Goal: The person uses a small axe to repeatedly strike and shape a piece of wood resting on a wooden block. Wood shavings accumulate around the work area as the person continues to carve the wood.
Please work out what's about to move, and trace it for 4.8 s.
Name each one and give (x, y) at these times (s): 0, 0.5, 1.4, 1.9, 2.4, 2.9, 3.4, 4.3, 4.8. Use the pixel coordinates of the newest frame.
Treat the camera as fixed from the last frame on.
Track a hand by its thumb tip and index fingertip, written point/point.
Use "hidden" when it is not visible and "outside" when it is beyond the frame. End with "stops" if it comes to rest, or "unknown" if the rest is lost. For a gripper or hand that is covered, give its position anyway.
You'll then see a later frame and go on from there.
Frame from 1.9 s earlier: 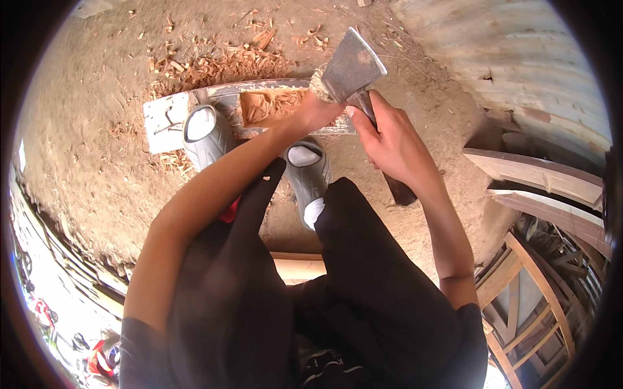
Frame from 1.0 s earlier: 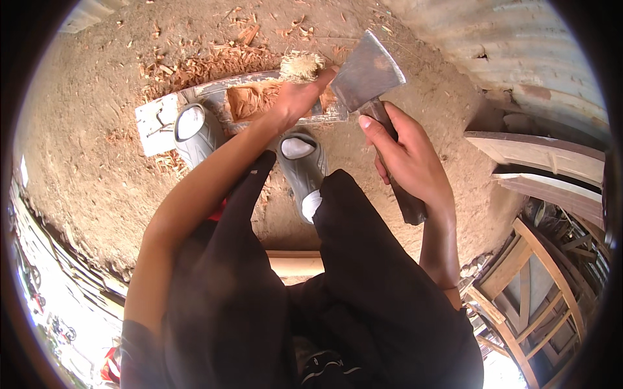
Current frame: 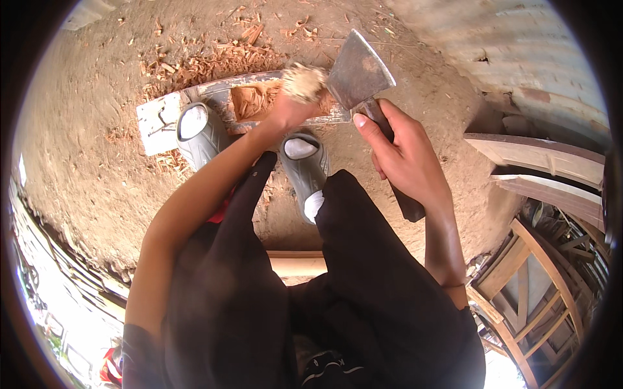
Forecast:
small axe with dark wooden handle: (364, 97) (368, 99) (401, 99) (386, 108) (367, 89) (377, 87) (380, 87) (376, 101) (379, 87)
chisel with frayed wooden handle: (304, 85) (314, 74) (344, 153) (310, 69) (315, 80) (336, 118) (318, 76) (334, 125) (315, 82)
left hand: (331, 89)/(324, 79) (343, 91)/(335, 84) (356, 153)/(359, 142) (347, 78)/(333, 76) (351, 94)/(347, 81) (342, 125)/(346, 115) (353, 87)/(345, 80) (345, 135)/(344, 126) (348, 94)/(336, 93)
right hand: (363, 119)/(370, 128) (367, 122)/(376, 134) (397, 121)/(394, 137) (385, 131)/(379, 139) (359, 112)/(371, 120) (374, 107)/(377, 128) (381, 108)/(385, 128) (376, 118)/(378, 141) (379, 109)/(379, 123)

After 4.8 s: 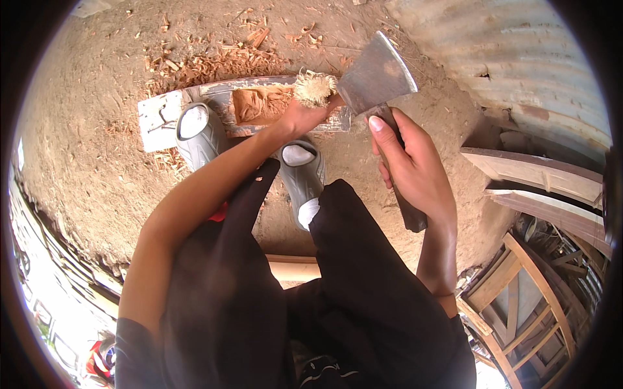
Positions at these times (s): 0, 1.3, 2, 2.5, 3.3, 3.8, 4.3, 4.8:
small axe with dark wooden handle: (378, 100) (374, 121) (367, 117) (399, 63) (378, 65) (359, 112) (368, 82) (290, 84)
chisel with frayed wooden handle: (314, 89) (307, 78) (314, 79) (324, 75) (307, 66) (287, 69) (276, 67) (278, 77)
left hand: (346, 103)/(334, 102) (347, 87)/(333, 81) (336, 98)/(326, 92) (348, 90)/(343, 75) (339, 79)/(332, 75) (323, 81)/(317, 73) (306, 78)/(304, 75) (316, 89)/(318, 73)
right hand: (376, 122)/(376, 136) (374, 140)/(377, 162) (359, 148)/(360, 148) (381, 94)/(375, 75) (370, 93)/(361, 89) (352, 139)/(359, 148) (357, 111)/(353, 112) (293, 108)/(312, 104)

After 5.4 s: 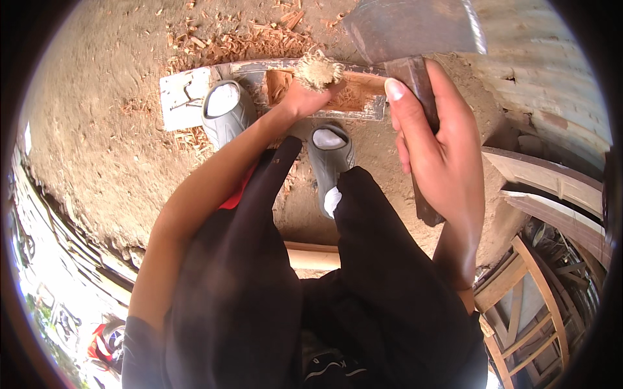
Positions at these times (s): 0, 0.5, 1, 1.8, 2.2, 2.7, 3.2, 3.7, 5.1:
small axe with dark wooden handle: (406, 56) (403, 90) (370, 67) (385, 101) (369, 96) (406, 100) (407, 95) (381, 65) (409, 94)
chisel with frayed wooden handle: (317, 72) (330, 50) (331, 54) (313, 84) (317, 90) (317, 54) (335, 54) (330, 67) (326, 66)
left hand: (344, 81)/(340, 71) (361, 64)/(357, 54) (372, 70)/(376, 54) (348, 96)/(347, 84) (350, 108)/(355, 89) (348, 65)/(343, 70) (362, 69)/(359, 65) (366, 77)/(371, 64) (357, 80)/(351, 71)
right hand: (393, 89)/(391, 94) (398, 115)/(395, 124) (370, 91)/(385, 90) (385, 127)/(387, 130) (365, 120)/(380, 120) (402, 126)/(402, 127) (404, 122)/(406, 125) (380, 98)/(389, 95) (396, 127)/(396, 134)

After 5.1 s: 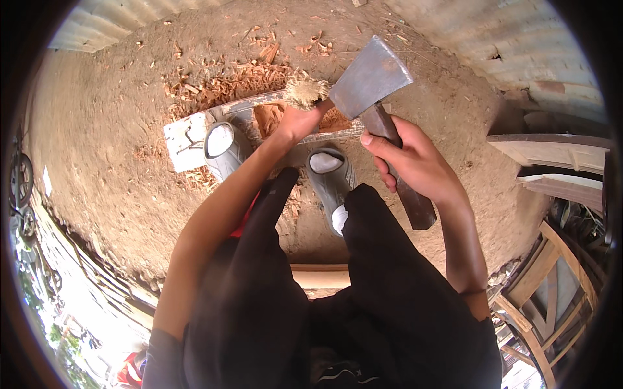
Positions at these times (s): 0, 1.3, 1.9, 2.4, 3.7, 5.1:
small axe with dark wooden handle: (372, 103) (359, 79) (346, 87) (348, 106) (347, 97) (344, 117)
chisel with frayed wooden handle: (305, 92) (305, 82) (305, 89) (304, 87) (300, 80) (303, 102)
left hand: (335, 99)/(331, 91) (331, 85)/(330, 82) (341, 91)/(334, 85) (338, 94)/(334, 88) (332, 90)/(330, 90) (344, 123)/(342, 106)
right hand: (364, 139)/(368, 145) (349, 124)/(354, 124) (343, 129)/(349, 121) (349, 141)/(356, 135) (347, 129)/(355, 128) (345, 150)/(356, 141)

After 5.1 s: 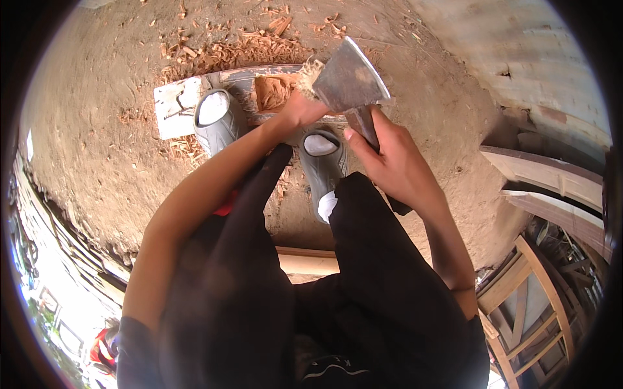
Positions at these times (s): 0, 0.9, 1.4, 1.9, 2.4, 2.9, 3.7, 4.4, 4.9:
small axe with dark wooden handle: (355, 101) (411, 122) (422, 112) (382, 111) (381, 99) (339, 92) (391, 98) (382, 93) (396, 101)
chisel with frayed wooden handle: (309, 80) (308, 69) (315, 76) (333, 162) (301, 77) (297, 84) (322, 75) (334, 121) (330, 92)
left hand: (348, 108)/(348, 91) (343, 78)/(334, 73) (341, 91)/(336, 79) (340, 157)/(341, 149) (334, 85)/(327, 77) (336, 99)/(338, 83) (353, 87)/(347, 77) (345, 140)/(352, 128) (348, 115)/(346, 102)
right hand: (352, 135)/(364, 129) (403, 150)/(395, 148) (390, 132)/(389, 124) (376, 136)/(386, 146) (378, 127)/(381, 136) (339, 116)/(354, 120) (387, 124)/(389, 137) (377, 119)/(387, 131) (393, 122)/(392, 140)

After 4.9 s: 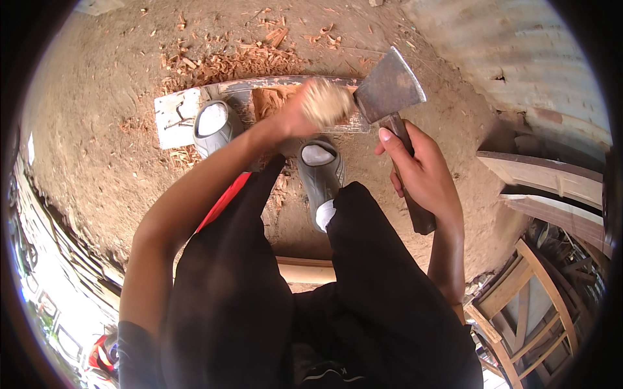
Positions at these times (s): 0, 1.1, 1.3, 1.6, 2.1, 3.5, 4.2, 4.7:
small axe with dark wooden handle: (389, 111) (356, 54) (337, 60) (350, 53) (324, 93) (363, 72) (347, 81) (337, 102)
chisel with frayed wooden handle: (326, 103) (301, 67) (301, 70) (308, 74) (294, 88) (309, 67) (308, 76) (300, 80)
left hand: (344, 125)/(343, 113) (329, 81)/(327, 71) (331, 81)/(331, 68) (331, 84)/(333, 68) (332, 101)/(333, 82) (339, 83)/(339, 67) (340, 87)/(339, 74) (334, 95)/(334, 84)
right hand: (386, 132)/(386, 149) (352, 87)/(357, 97) (330, 85)/(341, 95) (338, 83)/(347, 93) (331, 118)/(343, 122) (362, 102)/(363, 119) (339, 110)/(354, 116) (333, 123)/(350, 124)

